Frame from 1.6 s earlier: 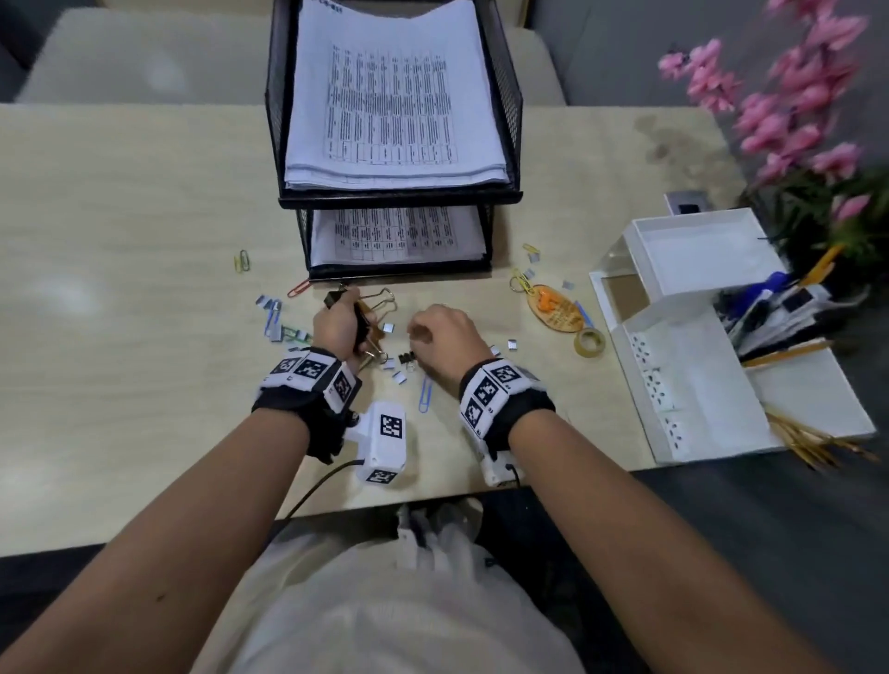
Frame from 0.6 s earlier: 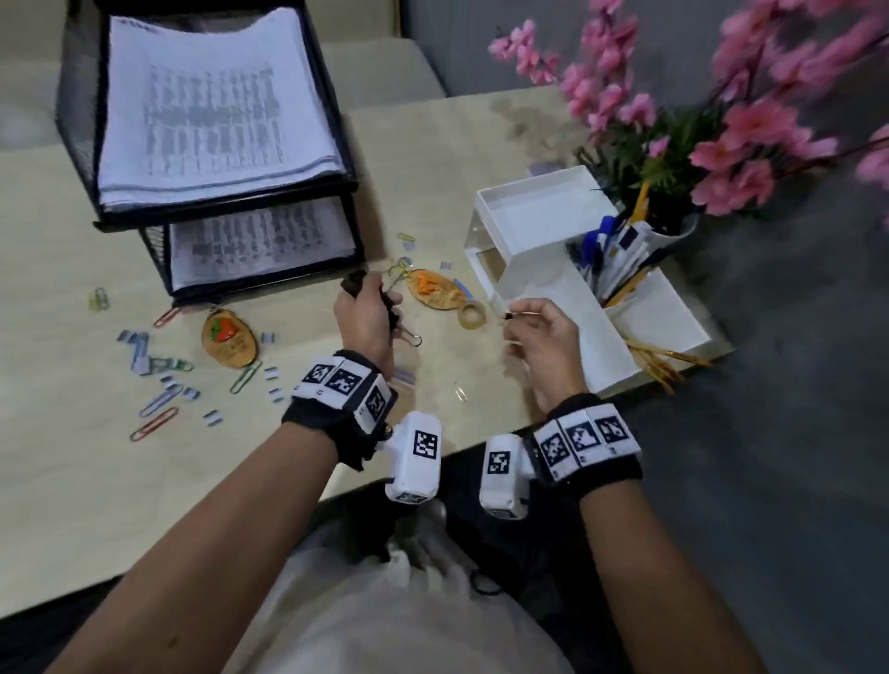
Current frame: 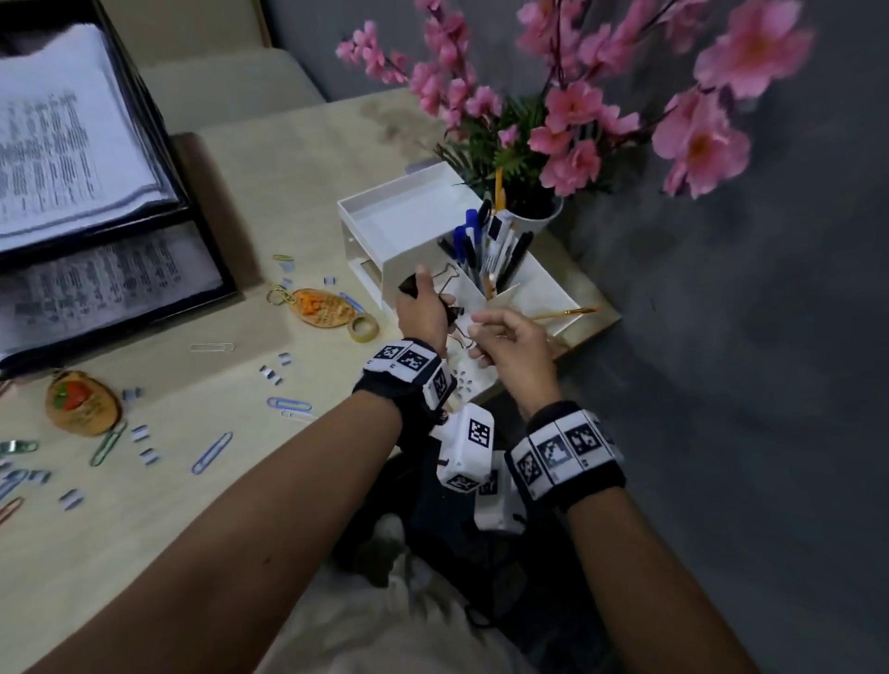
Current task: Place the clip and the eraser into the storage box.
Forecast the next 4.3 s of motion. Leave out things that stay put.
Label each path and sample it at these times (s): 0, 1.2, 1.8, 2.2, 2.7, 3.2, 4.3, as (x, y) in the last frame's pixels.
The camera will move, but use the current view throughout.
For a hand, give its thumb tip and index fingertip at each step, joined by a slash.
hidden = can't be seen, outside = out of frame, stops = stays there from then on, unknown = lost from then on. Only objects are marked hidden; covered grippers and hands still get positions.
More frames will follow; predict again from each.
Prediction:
large black binder clips: (428, 293) (460, 302) (465, 312) (468, 318) stops
small black binder clip: (469, 338) (490, 345) (495, 357) stops
wooden keychain with orange decoration: (321, 307) (321, 307) (321, 307) (303, 303) (220, 343) outside (330, 209)
wooden keychain with strawberry: (81, 403) (81, 403) (81, 403) (81, 403) (81, 403) (65, 395) (398, 214)
left hand: (420, 267)/(432, 279) (449, 300)/(452, 295) (371, 289)/(379, 299) (176, 354)/(178, 351) (182, 324)/(202, 344) outside (314, 193)/(314, 190)
right hand: (473, 325)/(470, 323) (505, 315)/(505, 321) (400, 301)/(396, 305) (302, 319)/(312, 292) (213, 350)/(213, 325) (36, 421)/(102, 368) (405, 201)/(372, 200)

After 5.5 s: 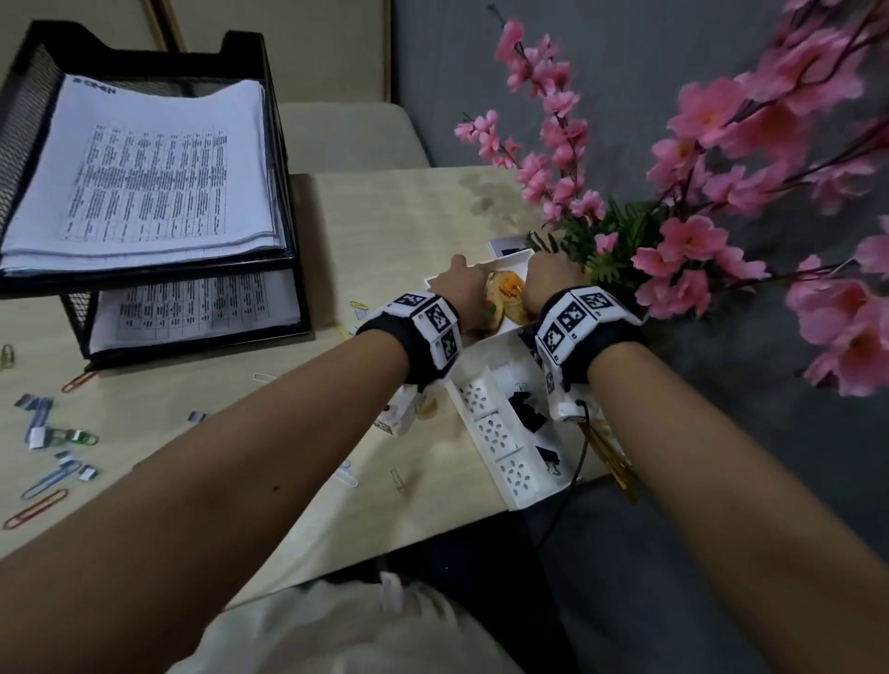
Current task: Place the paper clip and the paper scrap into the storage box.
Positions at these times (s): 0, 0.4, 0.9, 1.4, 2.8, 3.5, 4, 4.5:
small roll of tape: (425, 406) (425, 406) (429, 381) (471, 395) hidden (477, 398) stops
yellow paper clip: (358, 304) (358, 304) (358, 304) (358, 304) (234, 395) (263, 433) (302, 462) (309, 465)
blue paper clip: (414, 366) (414, 366) (414, 366) (414, 366) hidden (255, 461) (296, 483) (304, 496)
left hand: (490, 317)/(485, 275) (357, 307)/(360, 316) (301, 379)/(319, 381) (345, 345)/(355, 331) (240, 376)/(231, 385) (257, 413)/(259, 422) (304, 440)/(303, 452) (299, 437)/(323, 452)
right hand: (539, 278)/(539, 281) (416, 315)/(407, 319) (423, 387)/(426, 369) (466, 401)/(462, 378) (353, 308)/(352, 314) (390, 396)/(369, 392) (413, 479)/(405, 481) (348, 463)/(336, 469)

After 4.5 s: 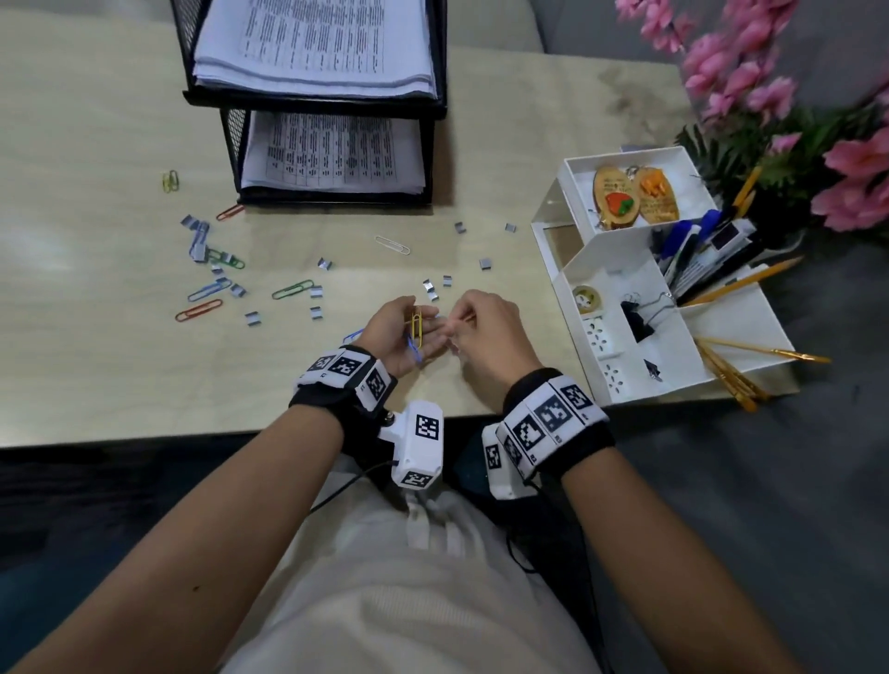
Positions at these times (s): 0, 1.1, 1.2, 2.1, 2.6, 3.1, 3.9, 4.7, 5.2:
yellow paper clip: (417, 328) (321, 292) hidden hidden hidden hidden hidden hidden hidden
blue paper clip: (414, 350) (313, 312) hidden hidden hidden hidden hidden hidden hidden
red paper clip: (229, 211) (229, 211) (229, 211) (229, 211) (229, 211) (237, 228) hidden hidden hidden
green paper clip: (228, 258) (228, 258) (228, 258) (228, 258) (228, 258) (228, 258) (228, 258) (228, 258) (187, 231)
bunch of coloured paper clips: hidden hidden (320, 297) (221, 291) (213, 277) (102, 284) (170, 285) (122, 280) (136, 273)
left hand: (414, 299)/(438, 313) (323, 266)/(342, 276) (317, 260)/(334, 274) (229, 258)/(230, 263) (208, 240)/(231, 238) (112, 251)/(95, 263) (180, 259)/(174, 263) (134, 250)/(121, 260) (136, 240)/(138, 249)
right hand: (462, 325)/(450, 328) (369, 281)/(362, 288) (341, 252)/(331, 258) (375, 330)/(373, 328) (219, 266)/(217, 260) (247, 229)/(247, 229) (299, 291)/(298, 291) (239, 263)/(240, 257) (198, 241)/(196, 247)

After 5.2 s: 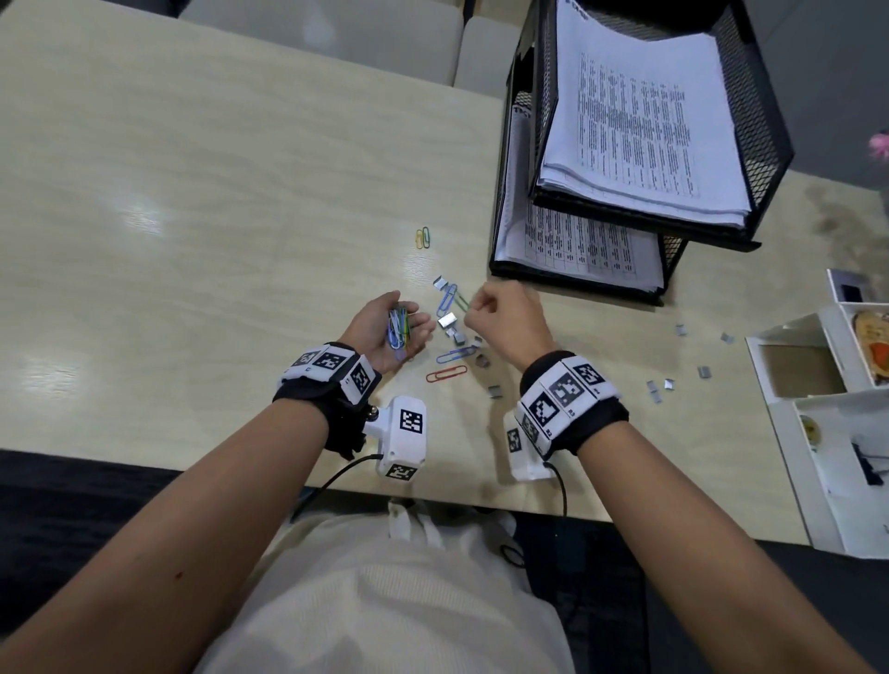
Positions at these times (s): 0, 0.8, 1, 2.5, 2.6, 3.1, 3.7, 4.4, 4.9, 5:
blue paper clip: (456, 354) (456, 354) (456, 354) (435, 326) (413, 302) hidden hidden hidden hidden hidden
small green and yellow paper clips: (422, 238) (422, 238) (422, 238) (422, 238) (422, 238) (415, 231) (513, 276) hidden hidden hidden
bunch of coloured paper clips: (397, 328) (375, 329) (385, 329) (383, 327) (389, 324) (331, 306) (444, 321) (853, 489) (824, 467) (821, 471)
left hand: (397, 294)/(413, 310) (383, 301)/(386, 311) (391, 300)/(396, 310) (375, 292)/(391, 302) (377, 287)/(397, 298) (334, 268)/(335, 280) (455, 288)/(454, 301) (850, 462)/(884, 476) (817, 442)/(846, 448) (817, 442)/(846, 453)
right hand: (473, 314)/(468, 319) (462, 314)/(458, 322) (474, 311)/(470, 308) (443, 339)/(439, 338) (417, 318)/(416, 317) (416, 232)/(422, 239) (520, 290)/(512, 285) outside/(875, 520) (831, 525)/(801, 511) (842, 522)/(812, 504)

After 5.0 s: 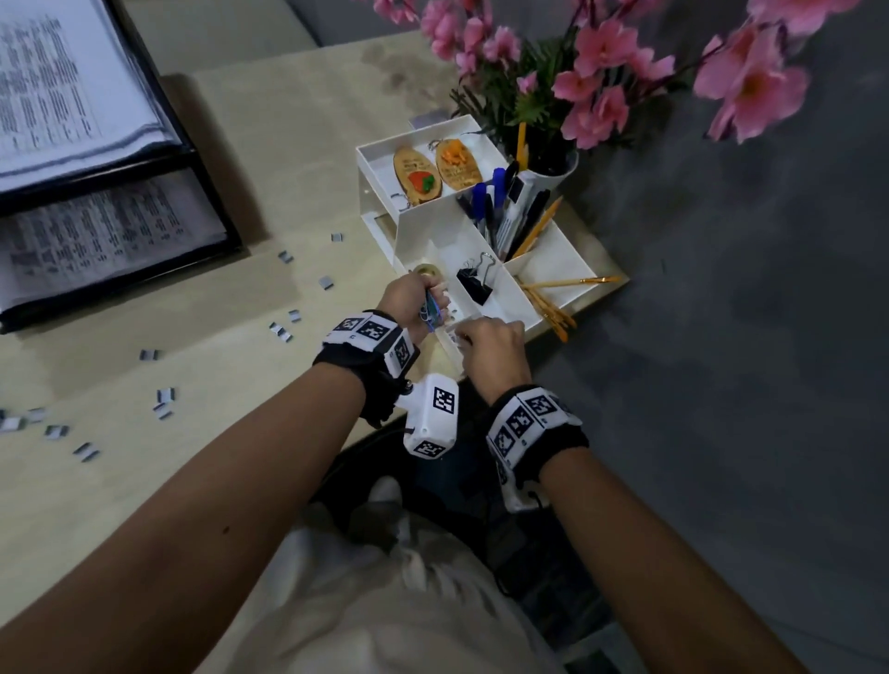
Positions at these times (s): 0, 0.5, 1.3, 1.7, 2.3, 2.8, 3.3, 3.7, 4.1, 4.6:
bunch of coloured paper clips: (432, 310) hidden hidden hidden hidden hidden (466, 346) stops
bunch of small silvery scraps: hidden hidden hidden hidden hidden (203, 326) (214, 341) (233, 353) (186, 379) (177, 377)
left hand: (427, 286)/(433, 284) (476, 298)/(494, 302) (306, 286)/(316, 285) (157, 312)/(169, 305) (182, 313)/(189, 307) (191, 306)/(216, 303) (209, 318)/(228, 317) (221, 327)/(246, 330) (177, 356)/(198, 356) (165, 352)/(193, 351)
right hand: (473, 339)/(457, 337) (487, 334)/(480, 328) (367, 271)/(353, 267) (331, 266)/(319, 273) (331, 257)/(312, 263) (297, 266)/(272, 270) (353, 302)/(336, 303) (286, 299)/(263, 293) (325, 326)/(320, 324) (286, 314)/(266, 313)

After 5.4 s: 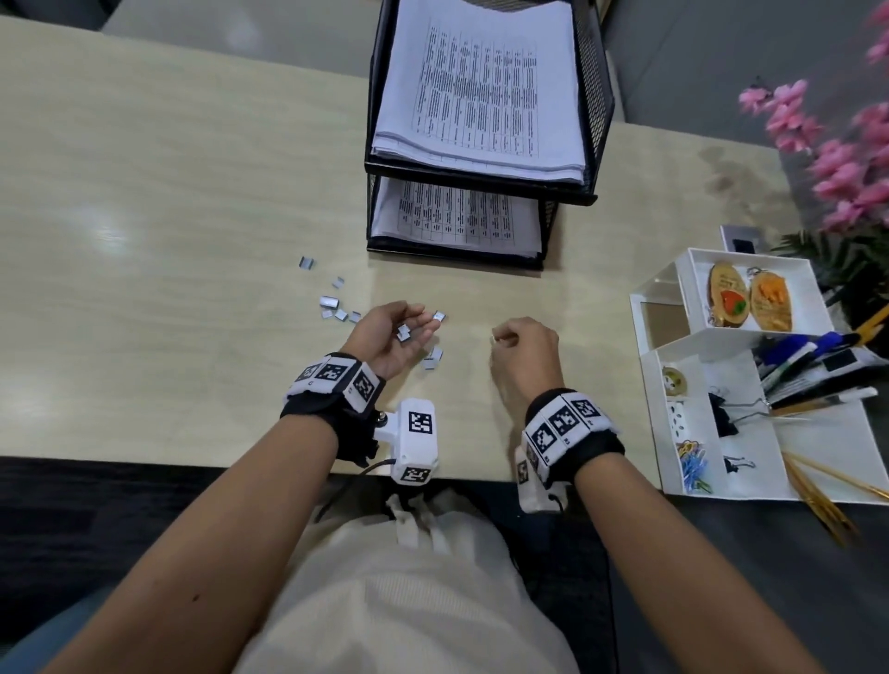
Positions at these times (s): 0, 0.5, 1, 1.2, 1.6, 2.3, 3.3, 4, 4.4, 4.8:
bunch of small silvery scraps: (403, 332) (375, 332) (334, 326) (344, 329) (359, 339) (277, 320) (268, 314) (282, 303) (262, 301) (252, 301)
left hand: (406, 305)/(421, 311) (378, 301)/(397, 308) (337, 294)/(351, 300) (348, 297)/(361, 302) (352, 307)/(377, 321) (277, 299)/(278, 300) (273, 291)/(274, 293) (294, 282)/(285, 290) (270, 274)/(267, 282) (256, 278)/(254, 280)
right hand: (511, 343)/(495, 339) (529, 343)/(528, 326) (433, 366)/(425, 360) (429, 369)/(418, 367) (372, 326)/(363, 314) (365, 325)/(362, 324) (343, 314)/(340, 311) (369, 325)/(363, 317) (360, 314)/(343, 323) (309, 306)/(299, 294)

